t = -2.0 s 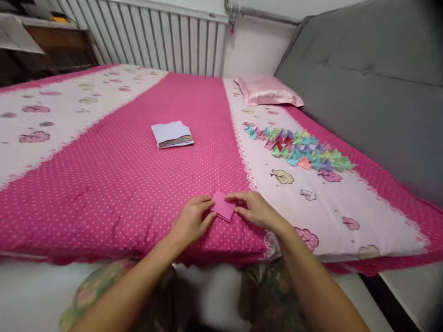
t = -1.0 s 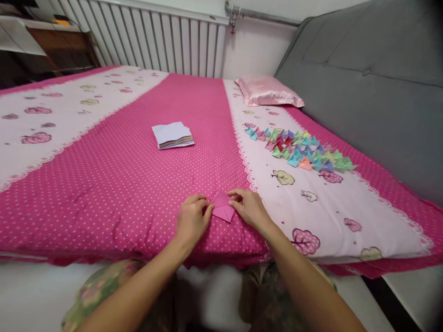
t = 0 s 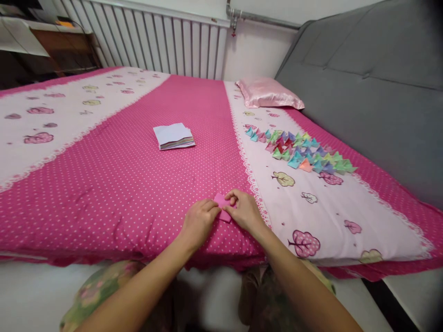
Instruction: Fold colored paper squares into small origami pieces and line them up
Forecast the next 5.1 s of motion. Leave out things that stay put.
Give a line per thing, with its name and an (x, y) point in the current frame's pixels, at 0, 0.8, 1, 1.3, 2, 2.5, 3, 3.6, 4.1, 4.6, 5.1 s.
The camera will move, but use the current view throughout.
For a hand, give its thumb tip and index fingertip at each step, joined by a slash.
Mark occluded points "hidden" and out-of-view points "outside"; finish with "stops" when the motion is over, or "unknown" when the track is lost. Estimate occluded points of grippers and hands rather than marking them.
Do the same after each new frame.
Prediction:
pink origami paper: (223, 207) (225, 207) (226, 206) (224, 207) (224, 210) (215, 219) (210, 222) (215, 188) (218, 193) (218, 201) (215, 200)
left hand: (217, 213)/(221, 212) (216, 212)/(222, 211) (214, 212)/(222, 211) (214, 211)/(223, 208) (215, 204)/(213, 211) (212, 198)/(207, 210) (207, 195)/(204, 207) (210, 200)/(208, 202) (212, 202)/(208, 197) (206, 203)/(211, 196) (206, 205)/(208, 194)
right hand: (226, 205)/(226, 201) (243, 201)/(238, 197) (239, 193)/(236, 196) (228, 202)/(228, 196) (222, 202)/(221, 197) (221, 211)/(222, 209) (217, 215)/(223, 213) (219, 199)/(218, 191) (220, 199)/(221, 196) (224, 201)/(221, 193) (231, 200)/(224, 192)

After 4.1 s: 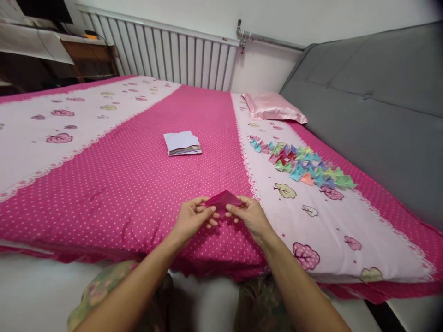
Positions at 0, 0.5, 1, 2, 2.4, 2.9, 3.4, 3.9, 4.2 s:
pink origami paper: (224, 200) (224, 207) (222, 206) (220, 209) (221, 210) (223, 210) (219, 215) (215, 228) (216, 224)
left hand: (218, 208)/(215, 203) (213, 209)/(217, 203) (213, 211)/(215, 201) (212, 207)/(215, 204) (218, 210)/(216, 208) (218, 209)/(217, 200) (219, 208)/(215, 211) (216, 207)/(215, 217) (216, 204)/(210, 217)
right hand: (226, 206)/(226, 203) (230, 208)/(227, 200) (236, 208)/(230, 199) (228, 208)/(225, 203) (222, 210)/(224, 207) (225, 207)/(233, 198) (225, 207)/(223, 210) (218, 215)/(223, 218) (220, 213)/(222, 207)

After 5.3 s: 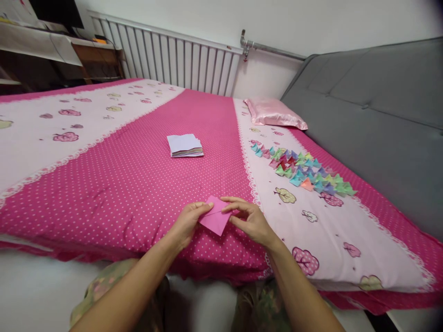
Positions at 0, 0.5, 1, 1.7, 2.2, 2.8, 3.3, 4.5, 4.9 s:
pink origami paper: (217, 216) (218, 219) (218, 223) (217, 224) (218, 223) (226, 220) (219, 204) (226, 219) (223, 222)
left hand: (216, 206)/(217, 210) (220, 209)/(219, 217) (222, 213)/(218, 222) (219, 208)/(214, 221) (218, 205)/(216, 219) (211, 207)/(221, 197) (220, 213)/(224, 214) (216, 210)/(217, 209) (221, 213)/(216, 204)
right hand: (232, 217)/(222, 212) (226, 213)/(227, 212) (225, 212)/(234, 206) (225, 211)/(228, 212) (227, 210)/(227, 206) (229, 210)/(230, 203) (233, 202)/(228, 203) (231, 211)/(222, 210) (222, 217)/(224, 211)

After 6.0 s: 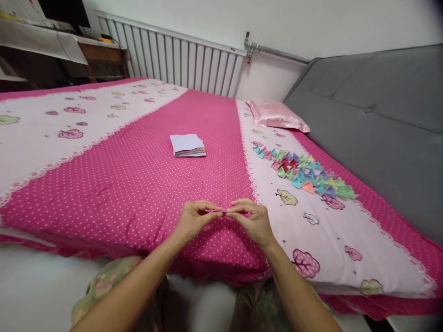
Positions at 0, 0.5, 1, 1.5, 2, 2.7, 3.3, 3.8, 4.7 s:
pink origami paper: (225, 213) (224, 210) (221, 202) (218, 201) (217, 206) (221, 210) (222, 207) (223, 208) (233, 208)
left hand: (221, 214)/(222, 211) (223, 210)/(227, 209) (224, 208)/(224, 212) (218, 206)/(220, 207) (217, 205)/(220, 207) (218, 208)/(221, 208) (218, 206)/(221, 206) (220, 205)/(223, 205) (235, 222)/(233, 201)
right hand: (228, 213)/(228, 210) (228, 211)/(228, 209) (229, 209)/(227, 194) (227, 212)/(226, 199) (227, 214)/(224, 205) (227, 215)/(223, 207) (228, 212)/(225, 202) (229, 211)/(227, 199) (233, 210)/(230, 212)

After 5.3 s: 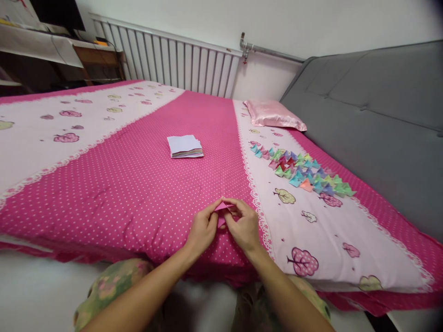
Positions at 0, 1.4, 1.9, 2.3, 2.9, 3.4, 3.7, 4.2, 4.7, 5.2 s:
pink origami paper: (222, 214) (227, 215) (228, 215) (218, 205) (220, 222) (219, 225) (222, 213) (223, 212) (220, 222) (224, 212)
left hand: (220, 212)/(225, 200) (233, 222)/(231, 218) (234, 224)/(231, 225) (228, 215)/(226, 214) (222, 210)/(221, 211) (225, 214)/(222, 213) (224, 211)/(220, 213) (220, 206)/(217, 207) (223, 210)/(222, 212) (223, 207)/(225, 208)
right hand: (228, 211)/(222, 200) (228, 206)/(229, 210) (231, 204)/(234, 211) (225, 209)/(227, 214) (222, 217)/(229, 222) (222, 219)/(227, 224) (219, 217)/(220, 219) (224, 210)/(222, 211) (222, 215)/(228, 223) (225, 208)/(228, 214)

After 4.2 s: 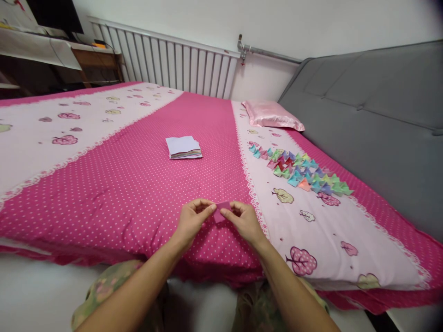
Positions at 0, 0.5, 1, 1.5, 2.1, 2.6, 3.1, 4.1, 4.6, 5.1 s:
pink origami paper: (221, 212) (218, 222) (222, 212) (207, 210) (208, 220) (212, 222) (213, 221) (215, 213) (216, 216) (218, 219)
left hand: (218, 207)/(215, 207) (221, 210)/(220, 212) (221, 207)/(224, 209) (205, 200)/(207, 205) (211, 210)/(212, 213) (215, 212)/(217, 218) (216, 210)/(215, 219) (214, 207)/(219, 207) (216, 209)/(218, 212) (217, 210)/(217, 215)
right hand: (222, 210)/(220, 211) (220, 215)/(226, 223) (223, 209)/(226, 214) (220, 223)/(220, 203) (218, 231)/(209, 220) (215, 225)/(209, 222) (212, 219)/(210, 216) (220, 212)/(217, 207) (220, 211)/(221, 209) (219, 211)/(222, 203)

